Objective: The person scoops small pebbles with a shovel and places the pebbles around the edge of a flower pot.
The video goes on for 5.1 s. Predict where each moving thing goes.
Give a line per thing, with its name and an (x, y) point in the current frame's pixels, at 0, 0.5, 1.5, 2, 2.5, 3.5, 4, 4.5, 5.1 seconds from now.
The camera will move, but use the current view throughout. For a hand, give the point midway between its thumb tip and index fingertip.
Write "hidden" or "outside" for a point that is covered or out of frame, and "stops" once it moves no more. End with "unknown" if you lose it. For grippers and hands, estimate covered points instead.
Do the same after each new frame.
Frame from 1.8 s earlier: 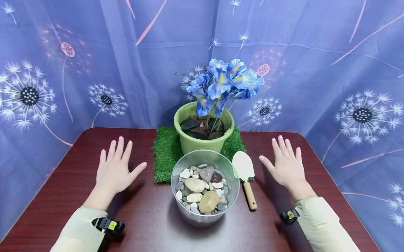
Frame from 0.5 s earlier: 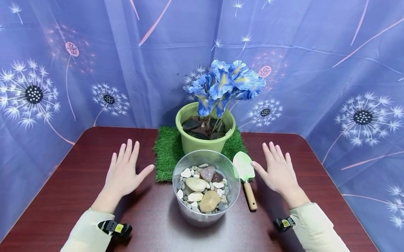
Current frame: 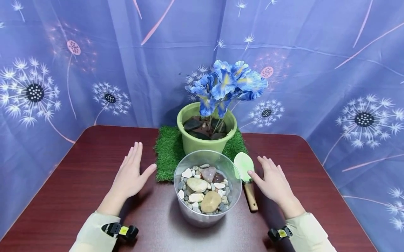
light green shovel with wooden handle: (246, 178) (246, 178) (246, 177) (246, 178) (247, 176) (252, 171) (259, 164) (259, 160) (260, 158)
left hand: (150, 153) (159, 154) (178, 168) (181, 171) (186, 165) stops
right hand: (256, 164) (254, 175) (253, 186) (249, 191) (253, 189) (260, 180) (267, 173) (269, 167) (270, 165)

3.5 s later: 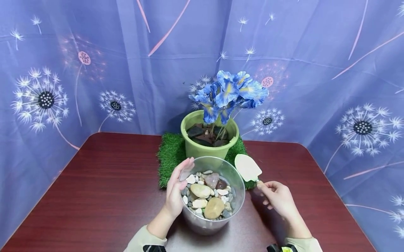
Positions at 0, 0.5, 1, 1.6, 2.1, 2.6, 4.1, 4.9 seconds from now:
light green shovel with wooden handle: (254, 177) (261, 170) (261, 166) (262, 164) (257, 164) (253, 167) (234, 175) (220, 185)
large cream oval pebble: (201, 190) (201, 190) (201, 190) (201, 190) (201, 190) (201, 190) (201, 190) (190, 196)
right hand: (262, 186) (269, 179) (271, 173) (272, 171) (269, 171) (265, 172) (249, 178) (232, 186)

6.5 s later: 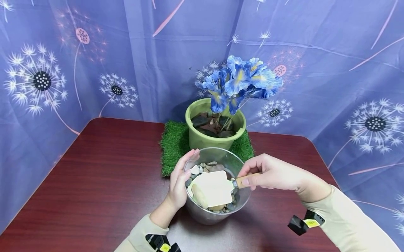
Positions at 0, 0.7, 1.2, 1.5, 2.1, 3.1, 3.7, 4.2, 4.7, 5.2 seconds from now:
light green shovel with wooden handle: (227, 185) (229, 192) (228, 193) (227, 194) (229, 192) (234, 183) (238, 175) (239, 170) (239, 165) (241, 158)
large cream oval pebble: (199, 196) (198, 194) (198, 189) (199, 189) (201, 185) (209, 174) (213, 165) (215, 160) (216, 155) (218, 148)
right hand: (244, 183) (247, 193) (244, 195) (243, 197) (244, 196) (251, 188) (254, 180) (254, 176) (254, 171) (255, 164)

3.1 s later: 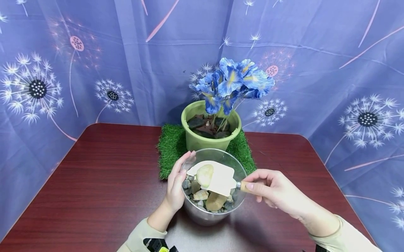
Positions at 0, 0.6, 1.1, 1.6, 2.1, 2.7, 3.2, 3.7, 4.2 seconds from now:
light green shovel with wooden handle: (230, 183) (233, 174) (235, 169) (235, 165) (236, 158) (238, 150) (238, 147) (240, 143) (240, 140)
large cream oval pebble: (205, 175) (209, 165) (211, 160) (212, 156) (214, 148) (217, 140) (217, 136) (220, 132) (220, 130)
right hand: (247, 187) (250, 179) (250, 174) (249, 170) (250, 163) (251, 155) (251, 151) (252, 147) (252, 144)

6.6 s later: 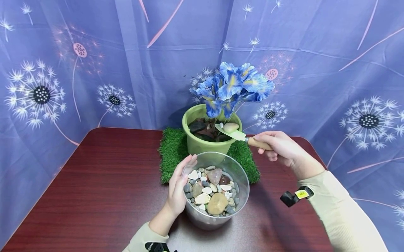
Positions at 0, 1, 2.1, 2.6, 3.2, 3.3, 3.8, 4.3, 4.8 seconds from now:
light green shovel with wooden handle: (243, 137) (244, 133) (238, 151) (238, 157) (237, 164) (238, 165) (239, 172) (241, 180) (239, 180)
right hand: (255, 139) (259, 136) (251, 157) (250, 164) (253, 169) (253, 169) (254, 173) (256, 180) (253, 186)

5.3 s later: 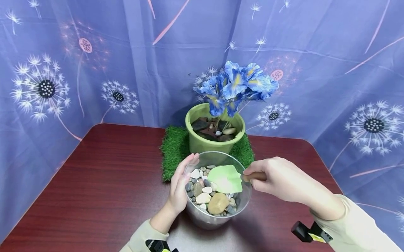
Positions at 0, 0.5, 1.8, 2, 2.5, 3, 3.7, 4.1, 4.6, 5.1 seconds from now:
light green shovel with wooden handle: (238, 178) (236, 177) (225, 181) (220, 186) (222, 187) (221, 185) (223, 188) (223, 189) (225, 185) (228, 183)
scoopful of small mixed pebbles: (203, 188) (203, 188) (199, 189) (196, 192) (197, 194) (198, 190) (198, 189) (198, 186) (199, 180) (203, 176)
right hand: (250, 179) (245, 179) (240, 185) (239, 187) (238, 190) (240, 188) (236, 192) (236, 196) (237, 192) (240, 189)

